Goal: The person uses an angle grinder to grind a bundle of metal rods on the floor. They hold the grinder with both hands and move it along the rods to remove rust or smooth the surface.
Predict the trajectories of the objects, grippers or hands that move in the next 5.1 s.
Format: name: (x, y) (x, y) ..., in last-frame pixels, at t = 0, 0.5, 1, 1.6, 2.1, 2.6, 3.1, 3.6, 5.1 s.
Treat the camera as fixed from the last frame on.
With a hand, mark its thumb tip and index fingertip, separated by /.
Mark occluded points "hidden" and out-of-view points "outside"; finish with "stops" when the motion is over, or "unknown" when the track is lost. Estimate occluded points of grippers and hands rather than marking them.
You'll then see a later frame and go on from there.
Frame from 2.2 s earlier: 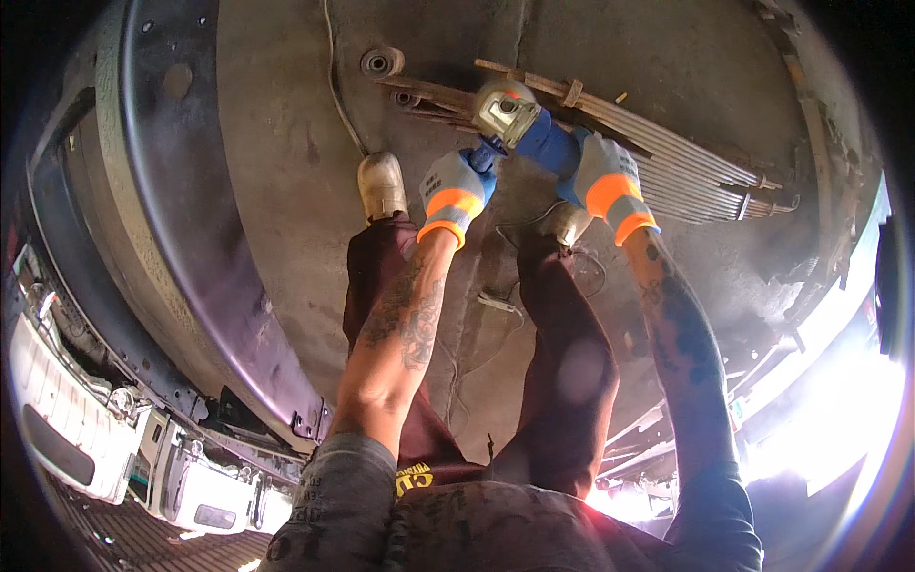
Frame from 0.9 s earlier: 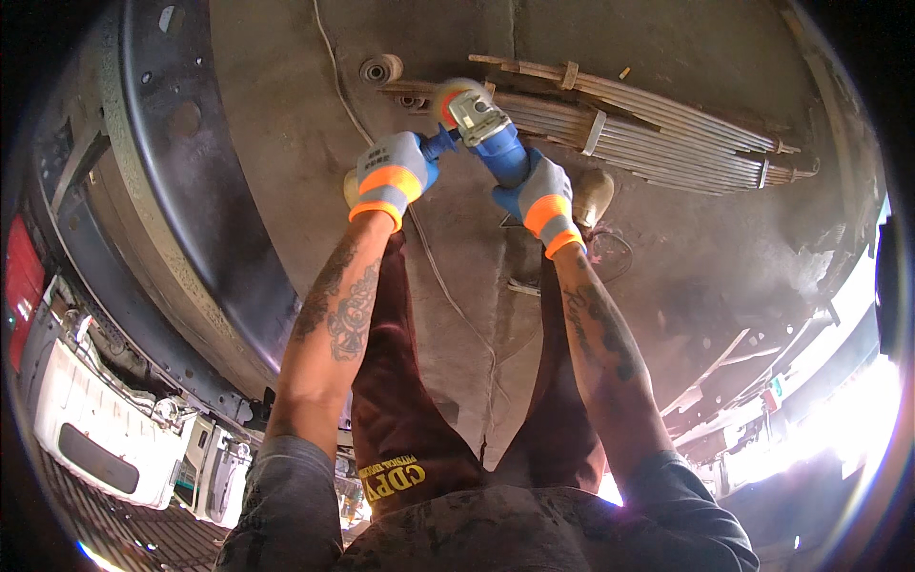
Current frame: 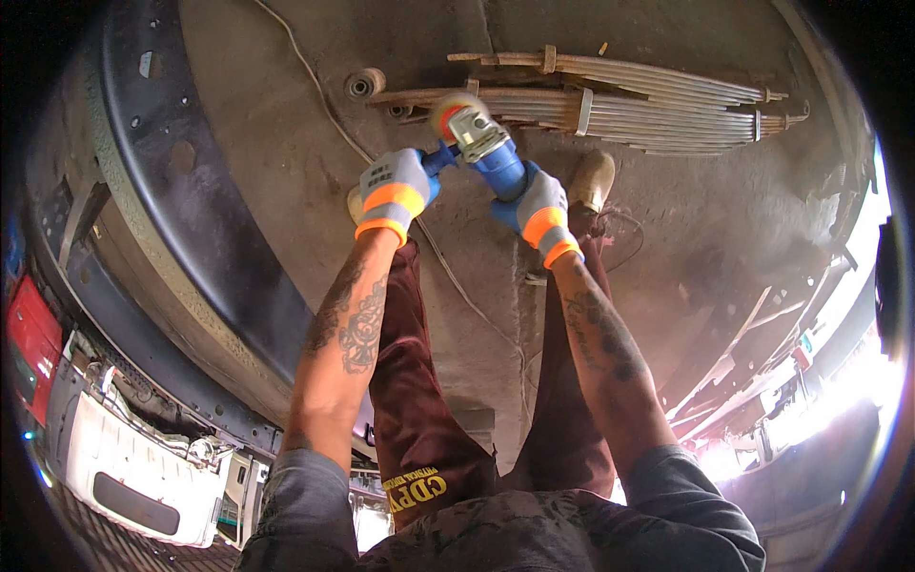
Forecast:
blue and silver angle grinder: (485, 144) (490, 144) (472, 130) (483, 148) (470, 154) (472, 155) (529, 129) (550, 129) (509, 128)
left hand: (444, 153)/(421, 162) (449, 160)/(427, 167) (433, 142)/(406, 152) (436, 162)/(417, 164) (436, 160)/(411, 170) (429, 169)/(413, 170) (471, 126)/(457, 117) (492, 124)/(479, 115) (456, 129)/(439, 121)
right hand: (497, 202)/(512, 176) (501, 201)/(516, 177) (483, 190)/(501, 165) (489, 203)/(506, 180) (482, 208)/(499, 186) (484, 215)/(502, 193) (517, 184)/(533, 168) (535, 186)/(551, 172) (495, 190)/(510, 175)

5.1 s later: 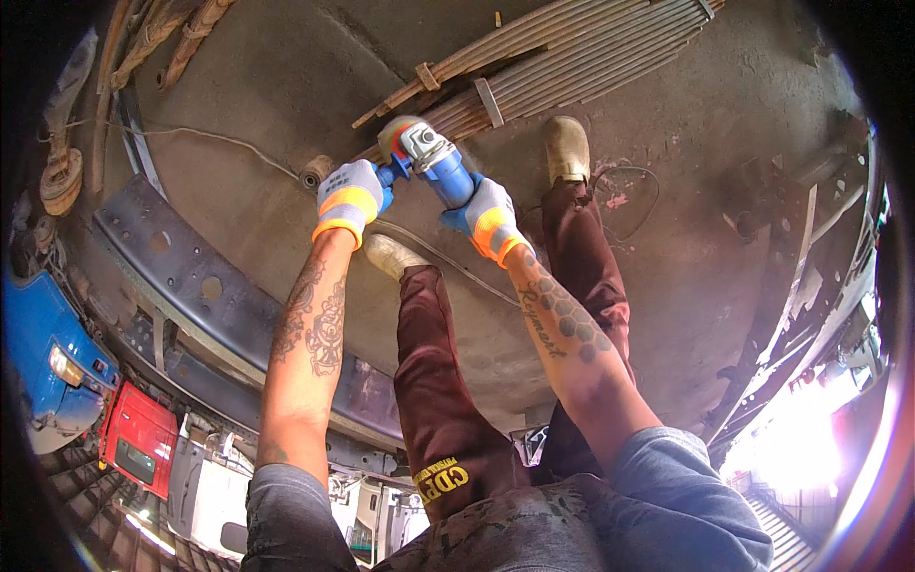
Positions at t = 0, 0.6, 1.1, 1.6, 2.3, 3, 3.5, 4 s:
blue and silver angle grinder: (433, 156) (465, 133) (423, 169) (458, 139) (447, 137) (436, 128) (426, 142) (430, 133)
left hand: (385, 184)/(374, 182) (424, 171)/(407, 168) (401, 202)/(382, 211) (412, 157)/(394, 163) (402, 137)/(381, 138) (380, 139)/(376, 136) (370, 157)/(368, 151) (378, 150)/(374, 147)
right hand: (444, 217)/(460, 193) (489, 191)/(500, 164) (456, 219)/(463, 192) (463, 195)/(478, 170) (414, 182)/(435, 165) (404, 168)/(426, 147) (395, 180)/(417, 158) (404, 171)/(426, 150)

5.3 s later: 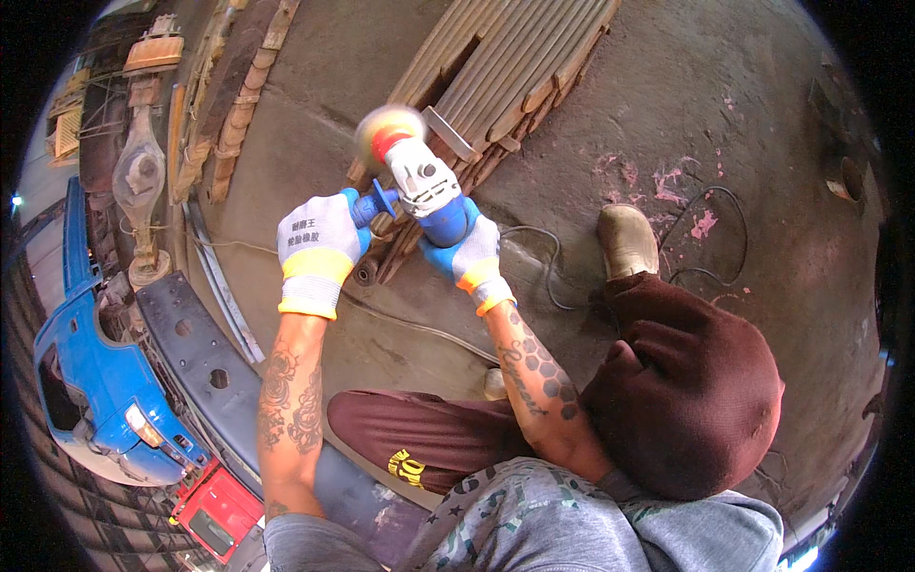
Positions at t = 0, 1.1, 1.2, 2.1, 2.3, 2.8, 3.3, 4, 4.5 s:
blue and silver angle grinder: (423, 180) (427, 172) (422, 174) (435, 167) (422, 189) (386, 236) (416, 193) (399, 229) (425, 189)
left hand: (354, 216)/(349, 213) (360, 205)/(353, 206) (356, 210)/(348, 213) (365, 205)/(355, 206) (357, 226)/(350, 227) (338, 281)/(331, 278) (354, 242)/(349, 238) (347, 271)/(340, 269) (361, 235)/(355, 233)
right hand: (421, 235)/(443, 207) (425, 229)/(448, 203) (420, 234)/(443, 206) (426, 230)/(449, 199) (419, 243)/(442, 213) (401, 283)/(414, 250) (420, 249)/(440, 219) (406, 275)/(422, 244) (423, 245)/(445, 214)

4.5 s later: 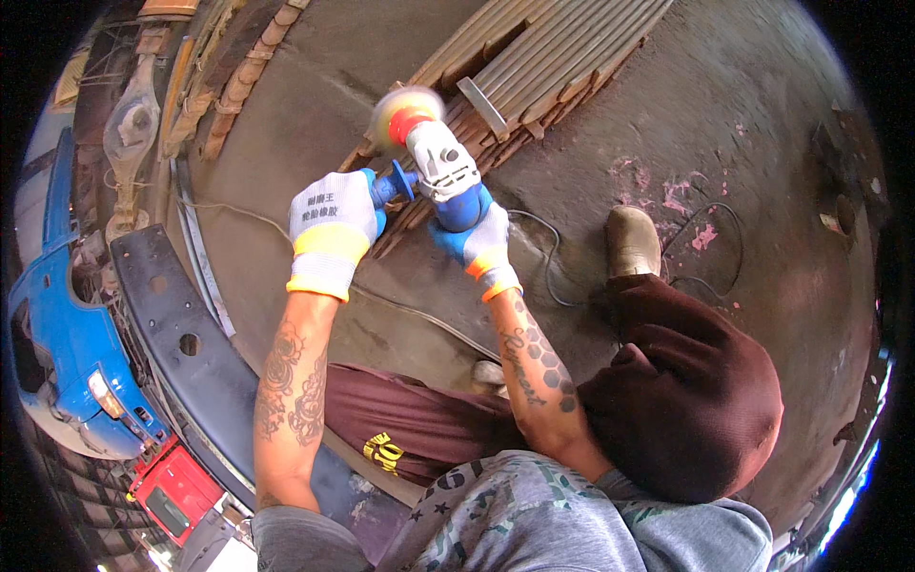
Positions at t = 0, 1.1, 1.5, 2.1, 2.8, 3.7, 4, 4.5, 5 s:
blue and silver angle grinder: (442, 162) (417, 184) (427, 166) (428, 165) (415, 185) (413, 193) (426, 187) (438, 184) (448, 179)
left hand: (369, 197)/(363, 195) (352, 215)/(342, 216) (357, 196)/(349, 200) (355, 208)/(349, 204) (352, 222)/(345, 219) (349, 233)/(341, 230) (358, 228)/(354, 223) (373, 220)/(364, 221) (382, 213)/(373, 213)
right hand: (429, 220)/(454, 192) (403, 241)/(428, 206) (414, 225)/(439, 195) (418, 226)/(441, 198) (411, 237)/(431, 209) (409, 248)/(430, 216) (423, 242)/(443, 208) (428, 239)/(449, 208) (433, 232)/(457, 202)

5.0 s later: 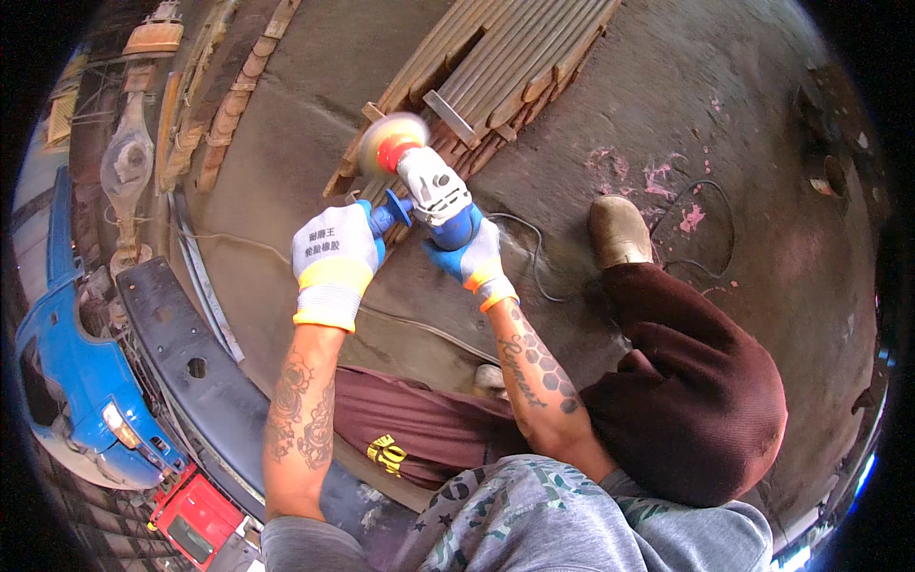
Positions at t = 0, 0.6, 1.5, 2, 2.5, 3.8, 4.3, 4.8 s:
blue and silver angle grinder: (432, 187) (438, 187) (447, 191) (452, 177) (397, 230) (442, 191) (412, 222) (428, 206)
left hand: (369, 226)/(361, 227) (378, 221)/(367, 226) (384, 222)/(370, 226) (379, 210)/(376, 210) (344, 272)/(337, 275) (377, 234)/(369, 235) (355, 264)/(348, 270) (370, 250)/(361, 250)
right hand: (423, 240)/(445, 209) (431, 240)/(455, 201) (432, 241)/(454, 207) (432, 231)/(453, 204) (404, 279)/(418, 248) (433, 245)/(450, 215) (413, 270)/(427, 242) (425, 257)/(442, 226)

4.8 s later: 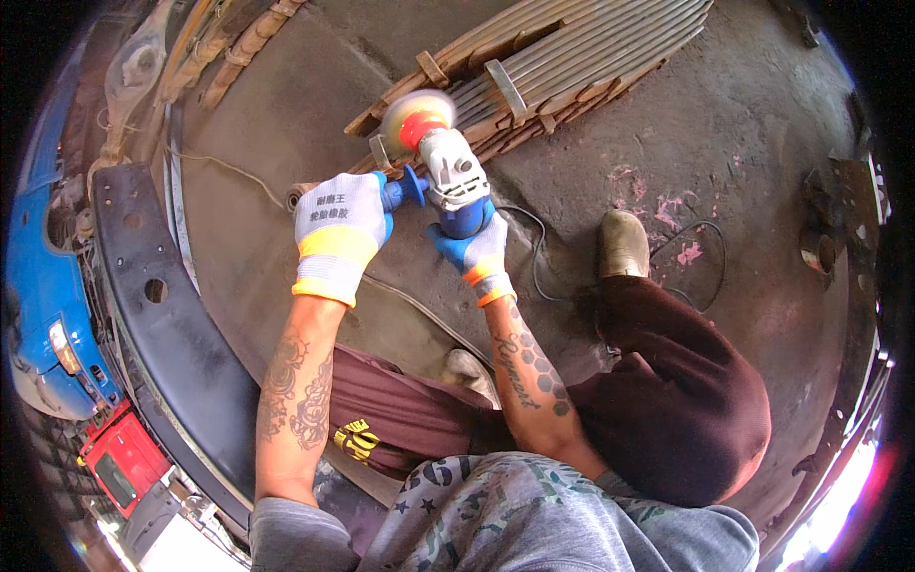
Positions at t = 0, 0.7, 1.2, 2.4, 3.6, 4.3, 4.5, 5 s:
blue and silver angle grinder: (452, 170) (426, 190) (427, 180) (434, 172) (410, 187) (407, 184) (440, 161) (472, 141)
left hand: (383, 198)/(372, 196) (362, 213)/(352, 213) (364, 201)/(353, 199) (365, 201)/(360, 191) (353, 219)/(349, 207) (347, 213)/(340, 209) (372, 188)/(365, 183) (400, 159)/(394, 153)
right hand: (431, 223)/(456, 196) (417, 241)/(442, 213) (422, 231)/(441, 201) (427, 225)/(452, 193) (422, 236)/(438, 203) (416, 231)/(433, 201) (430, 216)/(455, 187) (454, 191)/(482, 170)

